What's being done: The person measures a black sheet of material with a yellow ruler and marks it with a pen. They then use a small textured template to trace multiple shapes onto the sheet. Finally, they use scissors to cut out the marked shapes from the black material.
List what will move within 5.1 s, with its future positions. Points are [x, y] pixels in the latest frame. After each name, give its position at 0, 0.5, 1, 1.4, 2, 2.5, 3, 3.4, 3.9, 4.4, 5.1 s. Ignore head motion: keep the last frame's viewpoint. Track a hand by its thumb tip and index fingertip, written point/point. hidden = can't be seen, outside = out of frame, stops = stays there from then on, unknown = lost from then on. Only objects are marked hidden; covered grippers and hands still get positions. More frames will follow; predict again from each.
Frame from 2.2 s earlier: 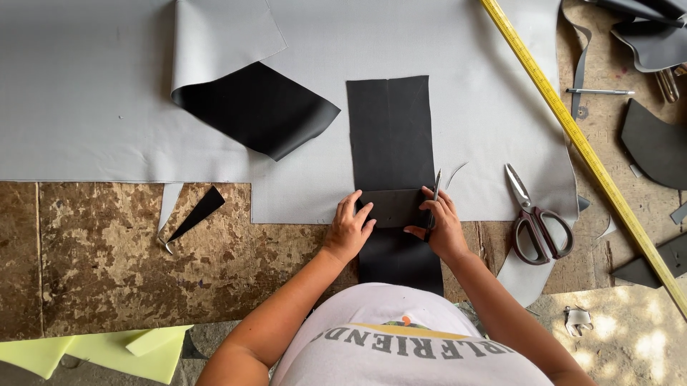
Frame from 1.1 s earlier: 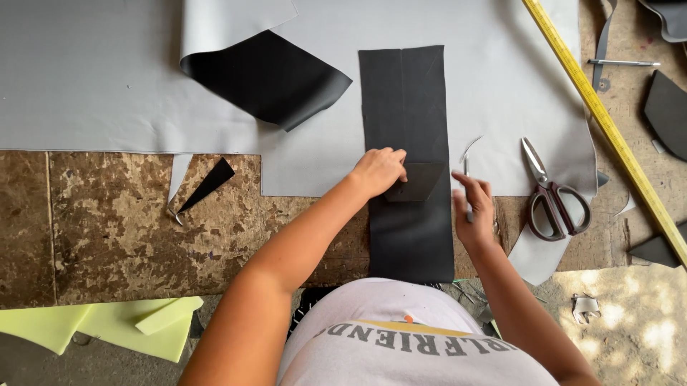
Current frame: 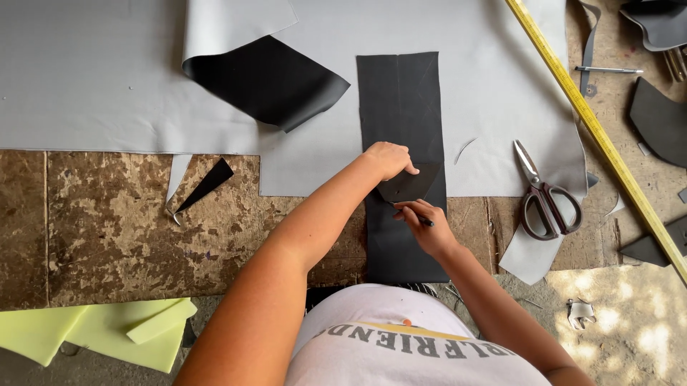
small black textured template: [411, 183] [408, 184] [413, 182] [421, 201] [405, 198] [405, 186] stops
black and silver pen: [415, 216] [472, 183] [473, 216] [507, 194] [464, 207] [464, 192] stops
left hand: [407, 174]/[417, 173] [396, 172]/[414, 176] [392, 187]/[409, 160] [402, 205]/[401, 203] [369, 217]/[374, 210] [373, 206]/[376, 200] [371, 206]/[376, 200] [371, 205]/[375, 200] [370, 206]/[375, 201] [401, 203]/[406, 196] [396, 206]/[405, 199]
right hand: [407, 206]/[396, 205] [466, 177]/[453, 175] [460, 196]/[450, 196] [482, 189]/[487, 186] [434, 216]/[444, 215] [434, 201]/[446, 199] stops

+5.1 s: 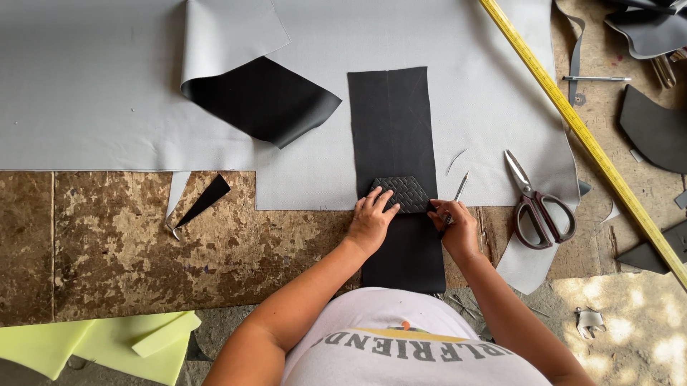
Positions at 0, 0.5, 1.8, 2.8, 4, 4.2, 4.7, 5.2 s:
black sheet strip with grey back: [394, 167] [394, 167] [394, 167] [398, 146] [386, 103] stops
small black textured template: [400, 194] [400, 193] [377, 194] [412, 222] [388, 165] stops
black and silver pen: [456, 199] [465, 192] [381, 163] [446, 214] [423, 170] [422, 166] stops
left hand: [387, 216]/[397, 209] [400, 214]/[405, 206] [405, 219]/[411, 211] [357, 99]/[345, 81] [361, 167]/[358, 151] stops
right hand: [427, 210]/[437, 212] [464, 181]/[451, 179] [373, 171]/[375, 175] [423, 246]/[436, 220] [395, 184]/[411, 172] stops

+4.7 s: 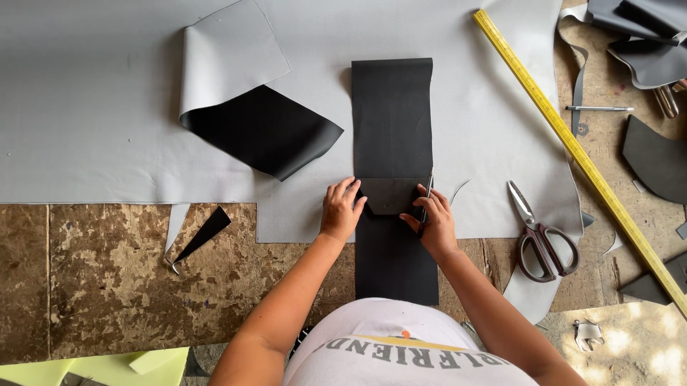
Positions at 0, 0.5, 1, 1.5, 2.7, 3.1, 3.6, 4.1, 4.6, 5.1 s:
small black textured template: [391, 196] [390, 195] [390, 195] [391, 195] [406, 189] [399, 194] [396, 194] [401, 191] [398, 224] [395, 206]
black and silver pen: [427, 200] [427, 198] [428, 198] [428, 197] [376, 211] [394, 225] [455, 189] [475, 216] [455, 233] [445, 216]
left hand: [365, 197]/[360, 181] [365, 197]/[359, 180] [365, 197]/[360, 181] [369, 197]/[364, 183] [374, 194]/[405, 187] [370, 196]/[407, 185] [371, 195]/[405, 184] [388, 214]/[398, 164] [370, 260]/[375, 234] [363, 223]/[368, 214]
right hand: [399, 214]/[416, 204] [400, 213]/[416, 203] [400, 213]/[416, 203] [400, 213]/[416, 203] [368, 211]/[367, 209] [393, 221]/[386, 223] [453, 186]/[442, 185] [465, 202]/[455, 201] [428, 245]/[438, 232] [420, 226]/[428, 221]

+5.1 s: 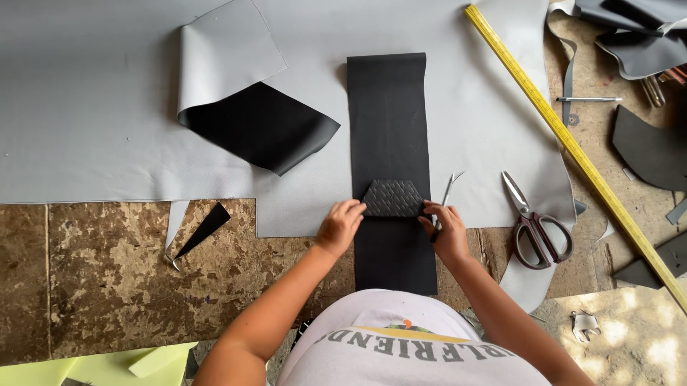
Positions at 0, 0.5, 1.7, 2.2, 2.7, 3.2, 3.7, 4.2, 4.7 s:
black sheet strip with grey back: [391, 169] [391, 169] [391, 169] [391, 169] [391, 169] [391, 169] [391, 169] [391, 169] [376, 179]
black and silver pen: [442, 207] [441, 195] [441, 195] [443, 195] [443, 193] [451, 178] [461, 205] [366, 171] [405, 182]
left hand: [362, 216]/[367, 207] [360, 209]/[363, 203] [360, 208]/[364, 202] [361, 208]/[365, 202] [373, 205]/[378, 200] [401, 207]/[399, 196] [407, 216]/[417, 198] [410, 219]/[405, 213] [385, 312]/[398, 274]
right hand: [418, 217]/[426, 212] [416, 207]/[424, 200] [417, 207]/[425, 202] [417, 207]/[426, 202] [418, 206]/[427, 201] [445, 164]/[433, 170] [446, 195]/[439, 203] [356, 180]/[359, 186] [397, 216]/[399, 181]

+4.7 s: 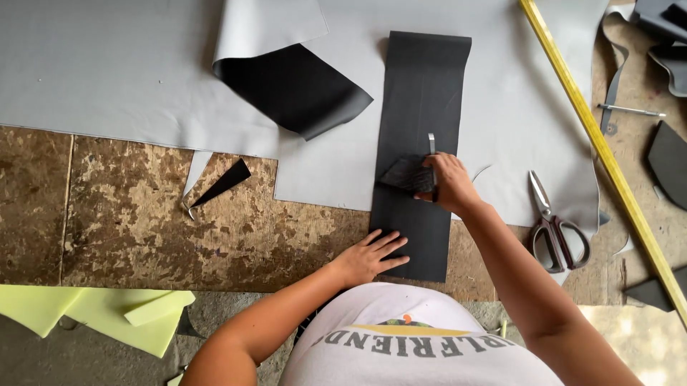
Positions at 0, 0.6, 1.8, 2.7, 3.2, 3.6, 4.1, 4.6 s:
black sheet strip with grey back: [416, 145] [421, 143] [637, 149] stops
black sheet strip with grey back: [279, 68] [279, 68] [287, 61] [428, 197] [428, 198] [424, 196] [366, 172] [343, 180]
small black textured template: [409, 175] [515, 206] outside [528, 230] [528, 173] stops
black and silver pen: [434, 164] [552, 227] hidden [577, 214] [649, 181] [667, 233] outside [500, 238]
long yellow ruler: [606, 155] [606, 155] [606, 155] [606, 155] [606, 155] [663, 207] [667, 146] [414, 185]
left hand: [394, 290]/[412, 254] [410, 251]/[411, 245] [336, 115]/[339, 113] [433, 293]/[461, 271] [385, 147]/[383, 130] [345, 109]/[326, 87] [252, 105]/[247, 102] [223, 142]/[197, 134]
right hand: [419, 197]/[427, 161] [536, 217]/[554, 218] outside [544, 202]/[567, 203] [653, 153]/[640, 165] [661, 241]/[660, 230] [659, 241]/[671, 249] [474, 245]/[482, 236]

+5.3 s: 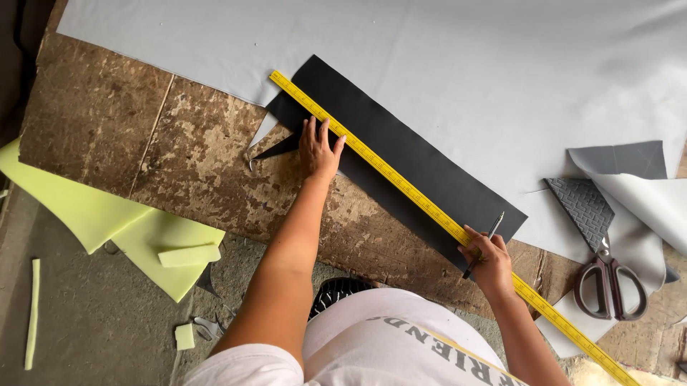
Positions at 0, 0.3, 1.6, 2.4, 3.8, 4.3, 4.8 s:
black sheet strip with grey back: [397, 155] [397, 155] [397, 155] [397, 155] [415, 225] [415, 217] [417, 223]
small black textured template: [584, 207] [584, 207] [584, 207] [584, 207] [587, 199] [565, 179] [452, 188]
black and silver pen: [484, 244] [535, 280] [348, 83] [514, 247] [627, 212] [601, 185] [495, 180]
long yellow ruler: [449, 225] [450, 214] [384, 148] [434, 189] outside stops
left hand: [346, 135]/[327, 117] [352, 140]/[331, 117] [356, 134]/[327, 109] [360, 134]/[333, 109] [461, 342]/[449, 344] [451, 296]/[452, 290] [399, 207]/[405, 194]
right hand: [460, 245]/[472, 247] [500, 276]/[518, 278] [342, 74]/[334, 81] [499, 234]/[493, 232] [603, 233]/[613, 209] [552, 189]/[589, 183] [470, 211]/[484, 188]

